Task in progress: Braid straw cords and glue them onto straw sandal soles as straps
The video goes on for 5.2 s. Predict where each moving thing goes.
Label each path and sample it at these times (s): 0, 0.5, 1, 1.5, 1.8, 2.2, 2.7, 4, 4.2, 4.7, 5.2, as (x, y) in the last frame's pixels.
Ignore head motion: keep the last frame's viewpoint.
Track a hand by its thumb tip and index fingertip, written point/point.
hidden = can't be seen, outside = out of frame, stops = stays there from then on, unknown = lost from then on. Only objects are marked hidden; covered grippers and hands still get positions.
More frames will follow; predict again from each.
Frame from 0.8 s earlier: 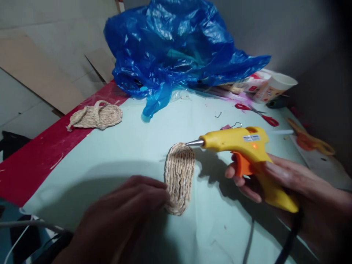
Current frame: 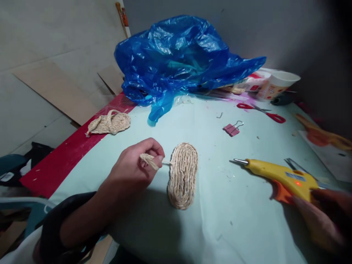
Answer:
woven straw sandal sole: (183, 176) (183, 176) (183, 176) (180, 172) (179, 172) (179, 172) (178, 172) (177, 170) (175, 170) (176, 171) (179, 171)
braided straw cord: (149, 161) (154, 167) (156, 166) (156, 165) (157, 164) (159, 163) (162, 162) (171, 164) (163, 160) (172, 167) (184, 163)
yellow hot glue gun: (274, 168) (291, 184) stops
left hand: (163, 158)/(163, 160) (161, 158)/(163, 160) (164, 158)/(165, 161) (163, 156)/(164, 159) (163, 155)/(164, 157) (164, 155)/(164, 157) (162, 155)/(163, 152) (166, 155)/(169, 150) (170, 150)/(171, 150) (167, 148)/(172, 149) (171, 152)/(179, 149)

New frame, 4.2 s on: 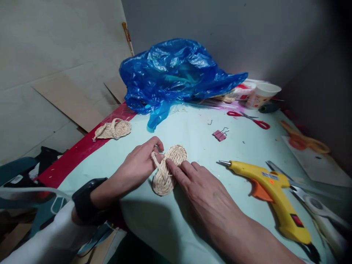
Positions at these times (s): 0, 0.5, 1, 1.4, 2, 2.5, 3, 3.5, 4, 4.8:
woven straw sandal sole: (168, 170) (169, 172) (171, 171) (171, 164) (171, 159) stops
braided straw cord: (157, 161) (165, 167) (174, 163) (175, 150) (173, 155) (173, 156) (173, 156) (173, 156) (173, 156) (169, 158)
left hand: (163, 153)/(164, 153) (160, 151)/(164, 152) (163, 154)/(170, 152) (160, 189)/(181, 177) (160, 186)/(179, 171) (163, 188)/(181, 171) (160, 189)/(178, 171) (166, 191)/(181, 167) (161, 191)/(179, 170) (163, 182)/(178, 169)
right hand: (187, 192)/(169, 161) (194, 173)/(177, 161) (187, 173)/(185, 180) (190, 164)/(191, 168) (189, 168)/(188, 173) (189, 169)/(187, 174) (189, 167)/(187, 172) (188, 171)/(186, 176) (188, 170)/(184, 173) (186, 165)/(180, 170)

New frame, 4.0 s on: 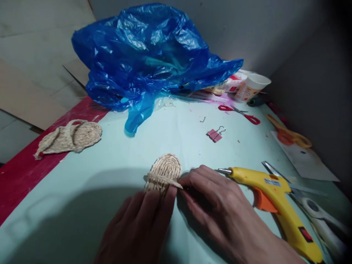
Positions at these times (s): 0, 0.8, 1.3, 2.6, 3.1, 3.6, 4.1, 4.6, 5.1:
woven straw sandal sole: (163, 177) (162, 181) (162, 180) (169, 239) (169, 239) (169, 239) (169, 239) (169, 239) (167, 236)
braided straw cord: (164, 179) (160, 189) (160, 174) (166, 206) (166, 203) (174, 212) (174, 212) (174, 212) (131, 232)
left hand: (150, 222)/(173, 190) (152, 211)/(171, 188) (151, 208)/(169, 185) unknown
right hand: (186, 192)/(180, 197) (183, 189)/(175, 194) (181, 183)/(175, 188) (186, 197)/(176, 199) (186, 200)/(178, 195) (209, 208)/(199, 186) unknown

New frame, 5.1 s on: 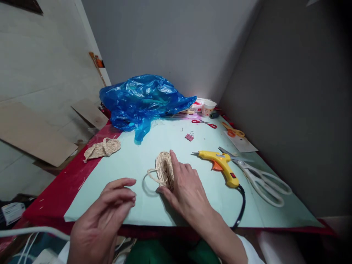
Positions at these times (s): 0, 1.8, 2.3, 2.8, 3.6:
woven straw sandal sole: (165, 172) (170, 160) (164, 155) (168, 150) (180, 157)
braided straw cord: (150, 175) (149, 175) (144, 170) (152, 160) (166, 171)
yellow hot glue gun: (221, 161) (216, 157) (210, 142) (203, 121) (190, 130)
left hand: (136, 200)/(128, 197) (165, 148)/(162, 144) (160, 143)/(163, 143) (165, 142)/(171, 142) (182, 152)/(181, 145)
right hand: (163, 187)/(170, 153) (221, 170)/(224, 161) unknown

